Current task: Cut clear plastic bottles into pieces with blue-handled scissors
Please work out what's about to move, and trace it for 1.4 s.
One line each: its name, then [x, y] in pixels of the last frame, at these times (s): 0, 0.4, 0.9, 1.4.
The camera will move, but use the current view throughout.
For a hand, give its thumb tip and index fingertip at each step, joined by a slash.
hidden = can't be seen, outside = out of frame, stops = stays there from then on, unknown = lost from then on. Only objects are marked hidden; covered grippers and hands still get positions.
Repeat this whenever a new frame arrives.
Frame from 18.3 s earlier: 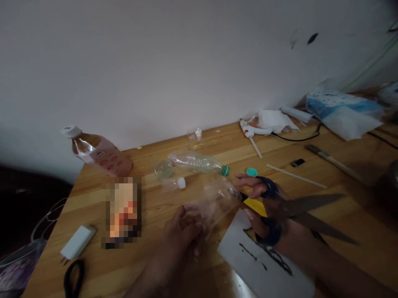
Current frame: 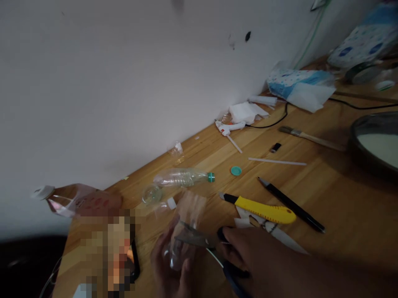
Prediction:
left hand: [182, 253]/[167, 233] [178, 260]/[169, 237] [182, 255]/[172, 236] [179, 251]/[166, 232]
right hand: [229, 271]/[233, 264] [230, 266]/[232, 260] [231, 271]/[230, 275] [231, 262]/[227, 264]

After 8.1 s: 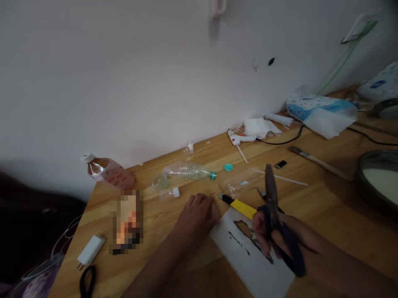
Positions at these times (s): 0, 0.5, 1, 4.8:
blue-handled scissors: [275, 219] [250, 225] [208, 221] [202, 215]
small clear plastic strip: hidden hidden [173, 221] [184, 227]
left hand: [214, 219]/[216, 205] [205, 224]/[207, 220] [169, 220]/[167, 222] [181, 227]/[181, 232]
right hand: [268, 227]/[257, 234] [238, 229]/[236, 236] [198, 227]/[200, 232] [187, 221]/[190, 216]

